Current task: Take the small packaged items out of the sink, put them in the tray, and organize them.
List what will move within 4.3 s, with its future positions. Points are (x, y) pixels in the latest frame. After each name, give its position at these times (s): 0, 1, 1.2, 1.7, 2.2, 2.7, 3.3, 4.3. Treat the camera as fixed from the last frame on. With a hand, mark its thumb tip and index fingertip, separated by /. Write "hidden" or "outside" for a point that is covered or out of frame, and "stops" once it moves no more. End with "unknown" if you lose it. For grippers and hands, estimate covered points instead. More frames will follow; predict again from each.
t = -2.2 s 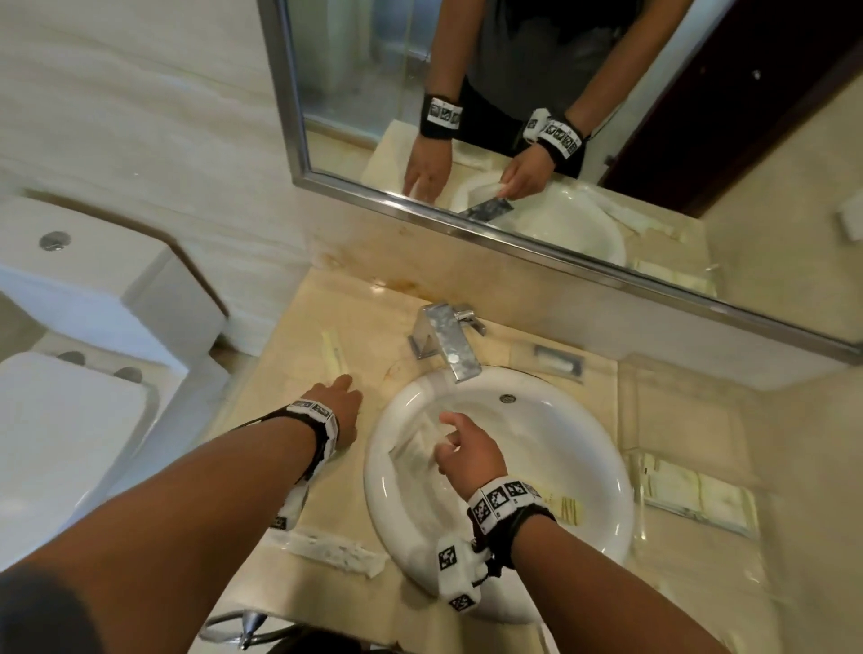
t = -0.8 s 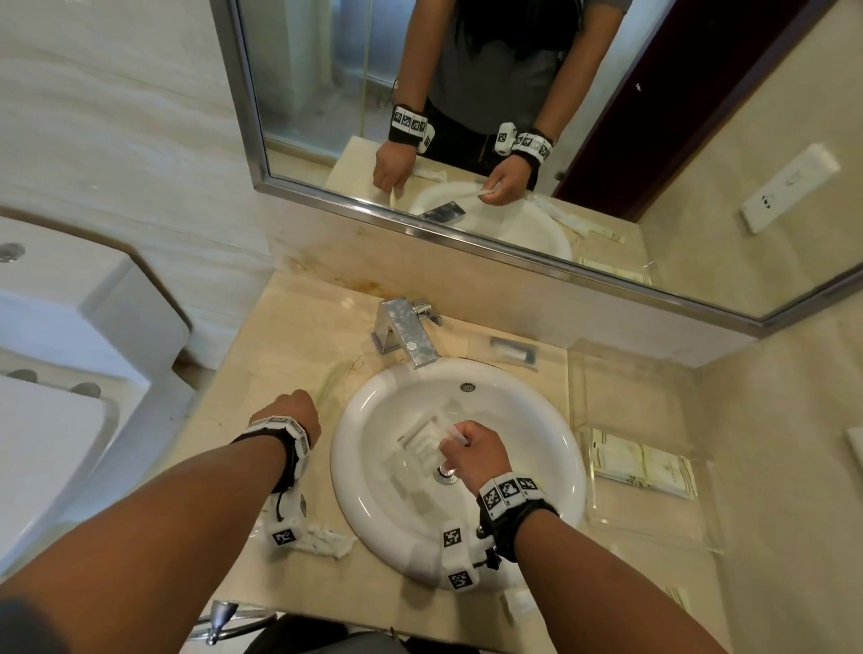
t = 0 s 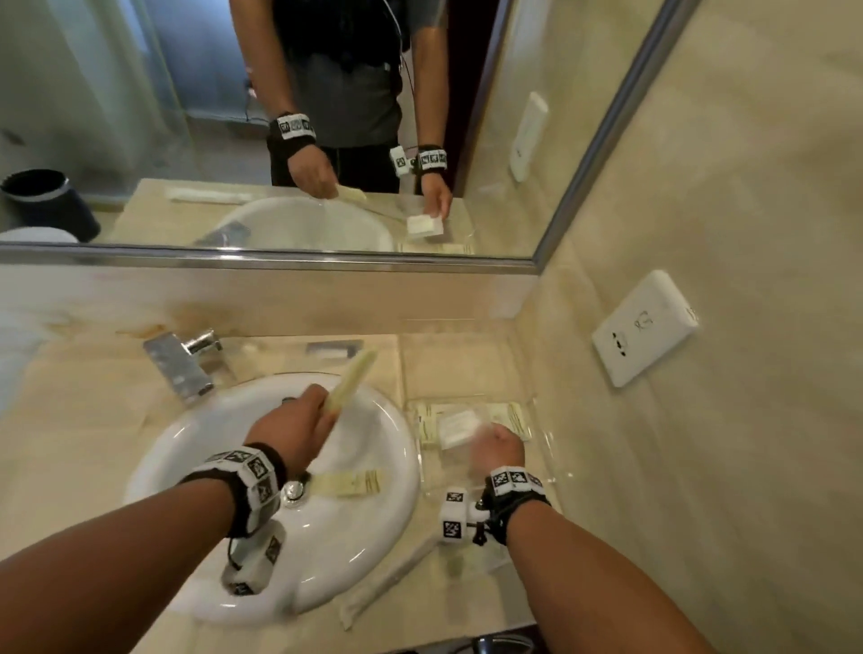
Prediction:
small white square packet: (460, 427) (498, 408) stops
long narrow yellow packet: (348, 383) (456, 406) (471, 414) (485, 447) (482, 455) (466, 455) stops
left hand: (336, 408)/(324, 416) (433, 423)/(433, 421) (442, 422)/(445, 420) (452, 437)/(456, 431) (451, 465)/(456, 458) (460, 488)/(459, 488) (461, 495)/(455, 475) (419, 462)/(421, 446)
right hand: (483, 436)/(473, 443) (518, 431)/(527, 425) (523, 416)/(518, 412) (520, 445)/(512, 441) (511, 450)/(514, 442) (504, 445)/(495, 407) (499, 436)/(498, 419) (480, 453)/(475, 453)

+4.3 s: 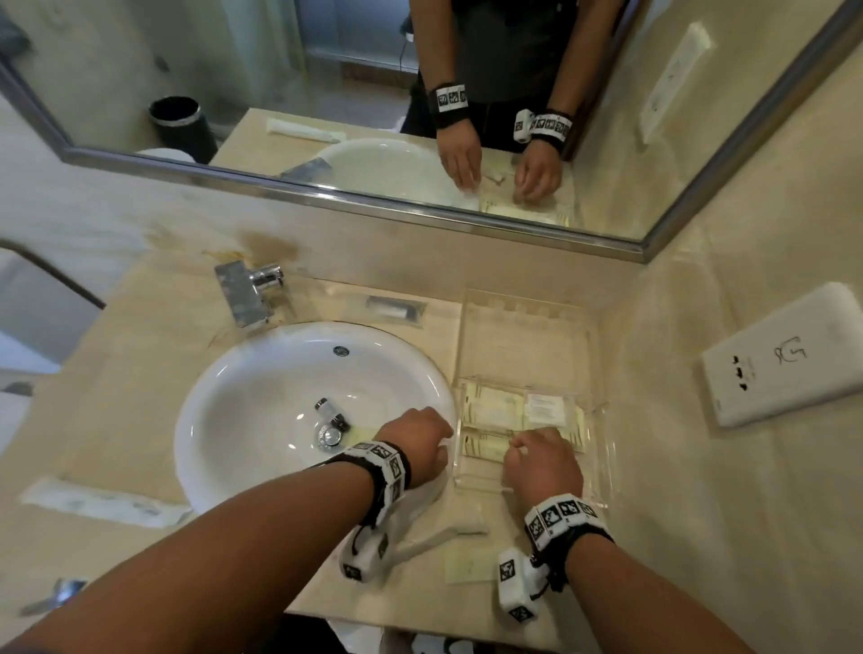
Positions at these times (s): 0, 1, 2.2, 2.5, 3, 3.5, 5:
flat yellow sachet: (360, 437) (360, 437) (357, 430) (361, 427) (353, 405) (477, 422) (499, 482)
small bottle with black cap: (332, 414) (332, 414) (324, 419) (323, 419) (317, 399) (412, 386) (490, 442)
left hand: (444, 444)/(451, 427) (304, 416)/(320, 402) (303, 431)/(312, 412) (293, 437)/(309, 423) (305, 417)/(300, 417) (414, 386)/(382, 387) (489, 443)/(466, 430)
right hand: (516, 450)/(511, 448) (353, 423)/(355, 412) (378, 435)/(378, 430) (381, 438)/(383, 431) (375, 412)/(374, 403) (508, 429)/(501, 423) (495, 452)/(496, 428)

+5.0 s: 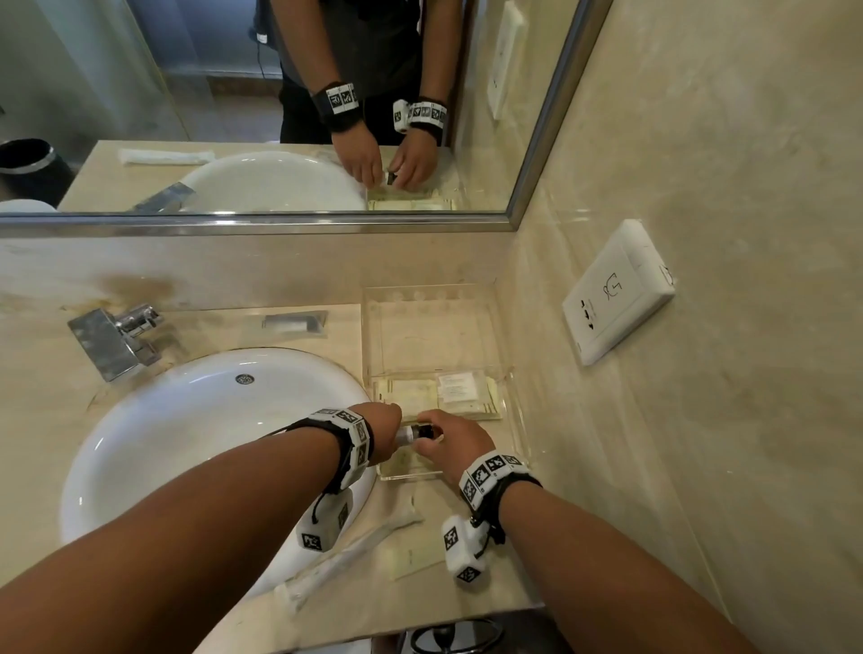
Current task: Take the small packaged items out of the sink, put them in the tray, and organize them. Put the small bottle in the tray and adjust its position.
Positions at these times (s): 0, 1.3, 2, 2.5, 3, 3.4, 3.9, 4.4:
flat yellow sachet: (418, 554) (418, 554) (418, 554) (418, 554) (412, 572) (403, 553) (412, 476) (411, 458)
long white wrapped tube: (351, 554) (351, 554) (351, 554) (351, 554) (351, 554) (351, 554) (373, 537) (380, 535)
left hand: (409, 434)/(387, 427) (390, 452)/(397, 438) (347, 446)/(352, 428) (310, 495)/(319, 474) (291, 550)/(304, 519) (313, 552)/(325, 519) (341, 551)/(345, 532) (343, 546)/(346, 541)
right hand: (416, 441)/(416, 418) (443, 431)/(429, 415) (431, 446)/(420, 435) (441, 543)/(432, 519) (465, 565)/(450, 538) (429, 545)/(435, 542) (450, 471)/(427, 449) (446, 455)/(417, 437)

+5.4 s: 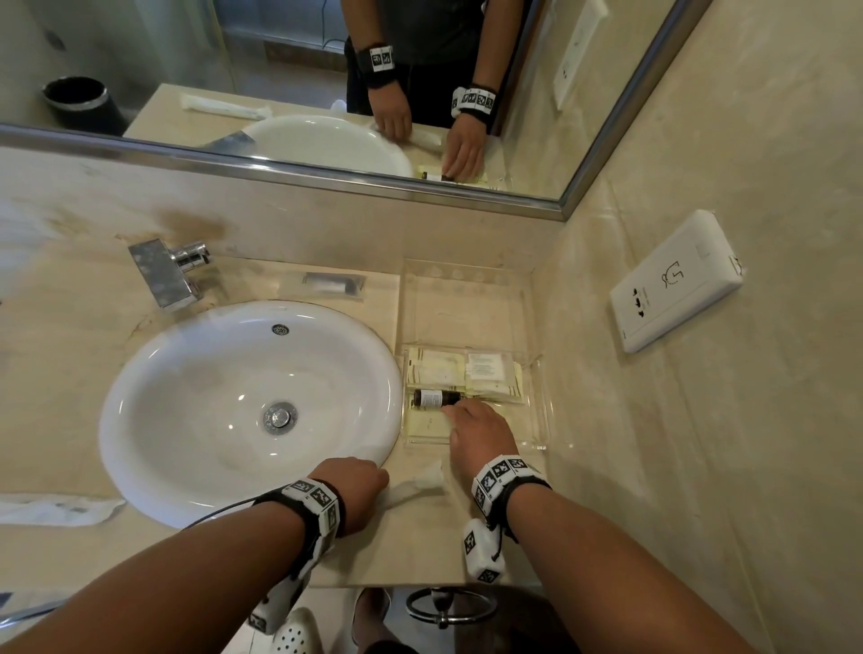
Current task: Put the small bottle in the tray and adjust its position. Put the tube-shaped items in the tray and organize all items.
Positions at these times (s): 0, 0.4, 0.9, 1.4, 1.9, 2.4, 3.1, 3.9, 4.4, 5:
long white wrapped tube: (398, 492) (436, 415) (466, 419) (454, 430) stops
gray item in clear wrapper: (328, 285) (328, 285) (328, 285) (328, 285) (328, 285) (328, 285) (315, 275) (298, 295) (170, 339) (13, 426)
left hand: (371, 493)/(373, 487) (417, 417)/(417, 414) (437, 414)/(439, 406) (409, 424)/(420, 426) (391, 408)/(399, 394) (290, 343)/(295, 327) (265, 287)/(270, 267) (265, 298)/(273, 282) (136, 371)/(143, 346) outside
right hand: (461, 433)/(446, 413) (463, 415)/(454, 398) (502, 415)/(492, 418) (485, 429)/(476, 423) (457, 404)/(460, 409) (347, 354)/(343, 348) (317, 299)/(312, 268) (308, 298)/(307, 292) (174, 345)/(184, 342) (9, 432)/(32, 421)

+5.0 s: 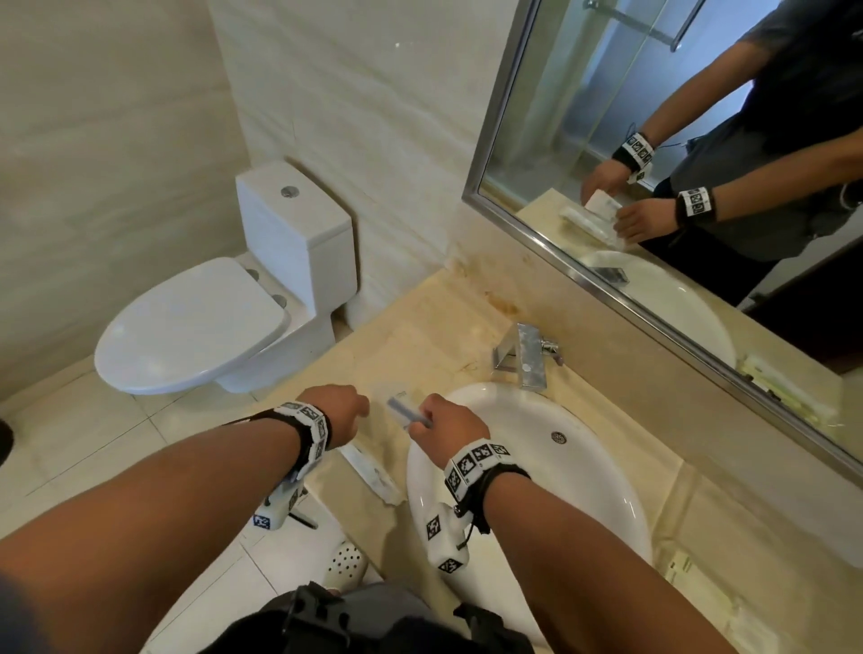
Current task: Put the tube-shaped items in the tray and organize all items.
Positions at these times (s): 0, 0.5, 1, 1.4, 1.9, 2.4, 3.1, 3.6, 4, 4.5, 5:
gray item in clear wrapper: (405, 410) (407, 412) (448, 402) (524, 421) (674, 561) outside outside outside outside outside outside
long white wrapped tube: (364, 467) (364, 467) (403, 426) (471, 418) (635, 512) (757, 630) (771, 638) (769, 636) (745, 649) outside outside
left hand: (355, 419)/(366, 406) (340, 442)/(356, 431) (370, 435)/(375, 414) (440, 428)/(446, 413) (603, 521)/(587, 506) (720, 632)/(694, 614) (738, 640)/(725, 632) (737, 635)/(723, 619) (723, 652)/(705, 625) outside/(688, 652) outside
right hand: (415, 422)/(425, 422) (418, 423)/(429, 422) (449, 419)/(461, 425) (517, 439)/(529, 452) (660, 580)/(672, 602) outside outside outside outside outside outside

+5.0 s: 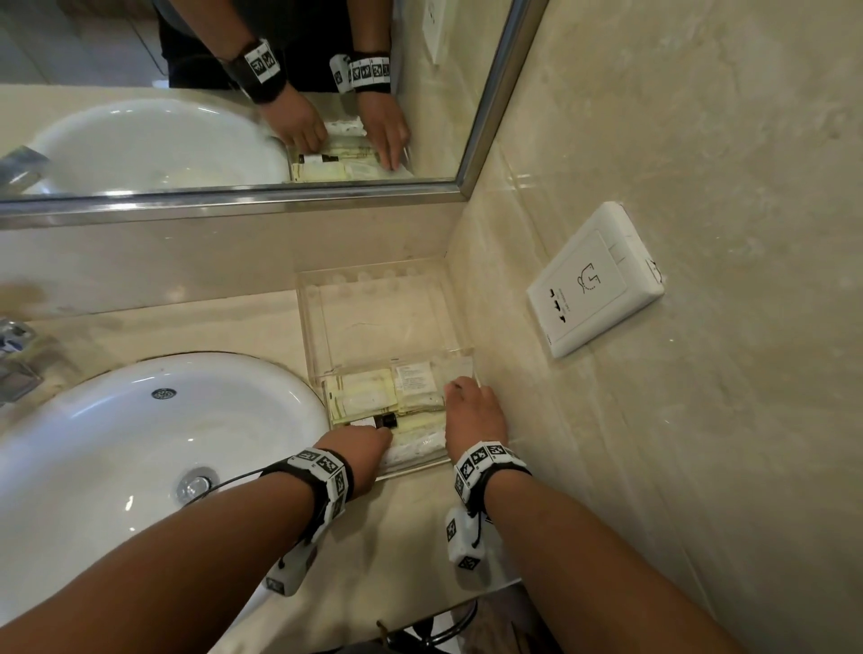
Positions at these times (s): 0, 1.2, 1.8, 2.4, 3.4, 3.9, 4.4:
gray item in clear wrapper: (456, 373) (454, 367) (455, 367) (450, 372) (456, 392) stops
long white wrapped tube: (411, 446) (415, 441) (413, 424) (403, 434) (400, 450) (404, 446) (407, 432)
left hand: (370, 460)/(376, 452) (371, 455)/(381, 449) (375, 447)/(387, 431) (385, 455)/(377, 441) (370, 458)/(362, 454) (362, 454)/(354, 440) (349, 438)/(351, 440)
right hand: (461, 421)/(448, 388) (462, 410)/(457, 390) (453, 414)/(451, 387) (429, 427)/(439, 381) (434, 439)/(431, 431) (463, 432)/(460, 420) (460, 409)/(460, 394)

